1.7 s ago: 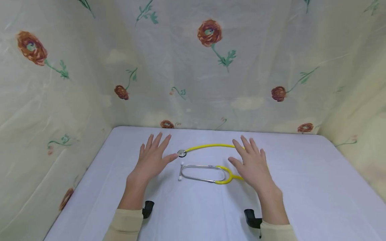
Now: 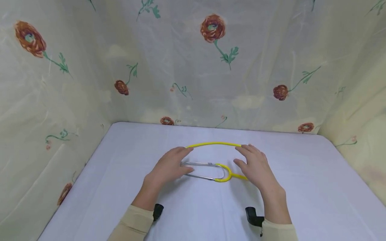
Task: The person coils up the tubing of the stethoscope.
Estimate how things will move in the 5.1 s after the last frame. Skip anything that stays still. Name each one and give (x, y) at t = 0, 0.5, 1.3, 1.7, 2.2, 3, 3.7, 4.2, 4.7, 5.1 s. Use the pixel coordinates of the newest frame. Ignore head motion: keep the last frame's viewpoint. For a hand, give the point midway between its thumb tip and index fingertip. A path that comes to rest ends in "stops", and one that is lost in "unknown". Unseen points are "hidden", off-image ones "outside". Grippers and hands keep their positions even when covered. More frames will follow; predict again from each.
yellow stethoscope: (222, 166) (222, 166) (222, 166) (222, 168) (220, 166) (220, 162) (217, 156) (220, 159) (226, 168) (230, 170)
left hand: (200, 156) (204, 162) (201, 169) (201, 170) (202, 172) (202, 169) (202, 168) (204, 171) (211, 177) (216, 179)
right hand: (240, 152) (239, 159) (239, 170) (240, 173) (237, 171) (237, 168) (241, 161) (236, 152) (230, 152) (231, 153)

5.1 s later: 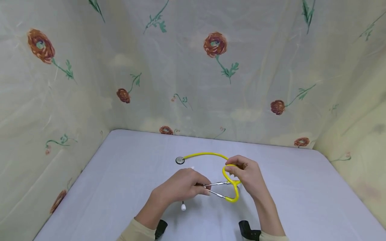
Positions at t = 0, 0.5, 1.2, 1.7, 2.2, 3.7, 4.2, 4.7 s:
yellow stethoscope: (229, 181) (231, 177) (223, 175) (216, 166) (210, 159) (216, 179) (219, 182) (223, 186)
left hand: (215, 189) (219, 187) (215, 181) (210, 174) (207, 169) (212, 183) (215, 187) (219, 191)
right hand: (230, 163) (227, 161) (217, 172) (213, 176) (212, 176) (225, 169) (229, 168) (229, 168)

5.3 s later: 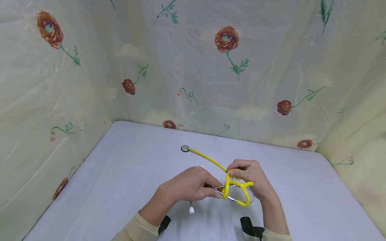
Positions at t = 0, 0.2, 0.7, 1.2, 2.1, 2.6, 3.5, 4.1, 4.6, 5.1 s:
yellow stethoscope: (230, 185) (229, 182) (218, 165) (208, 156) (201, 159) (219, 178) (225, 186) (224, 183) (218, 170) (211, 160)
left hand: (227, 191) (226, 189) (219, 173) (211, 163) (204, 162) (216, 182) (224, 191) (225, 188) (220, 174) (214, 166)
right hand: (231, 168) (228, 168) (221, 167) (219, 169) (227, 175) (232, 167) (234, 162) (229, 165) (227, 166) (224, 167)

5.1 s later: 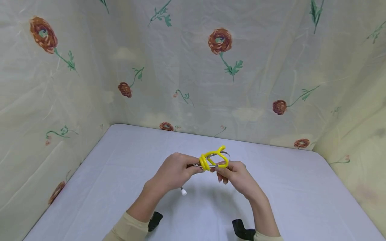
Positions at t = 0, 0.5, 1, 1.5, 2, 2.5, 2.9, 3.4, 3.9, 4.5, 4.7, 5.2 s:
yellow stethoscope: (207, 161) (199, 155) (194, 154) (199, 161) (214, 177) (221, 185) (222, 187) (224, 187) (219, 172) (205, 157) (194, 149) (195, 152)
left hand: (210, 166) (204, 161) (199, 158) (203, 168) (214, 182) (220, 190) (221, 190) (222, 190) (219, 177) (208, 163) (200, 156) (200, 157)
right hand: (220, 168) (219, 168) (219, 171) (221, 172) (226, 166) (229, 165) (230, 163) (232, 165) (228, 164) (219, 166) (217, 165) (215, 170)

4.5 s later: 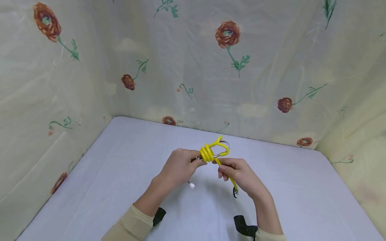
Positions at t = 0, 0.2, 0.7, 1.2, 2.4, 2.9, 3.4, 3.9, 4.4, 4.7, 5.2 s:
yellow stethoscope: (208, 153) (198, 145) (198, 148) (198, 147) (199, 145) (207, 150) (210, 152) (209, 152) (207, 151) (209, 157) (208, 171)
left hand: (211, 159) (203, 152) (203, 153) (203, 153) (204, 153) (209, 157) (213, 159) (211, 159) (208, 159) (208, 163) (205, 172)
right hand: (222, 163) (220, 161) (218, 167) (218, 164) (225, 152) (227, 152) (228, 152) (226, 152) (231, 150) (231, 153) (226, 168)

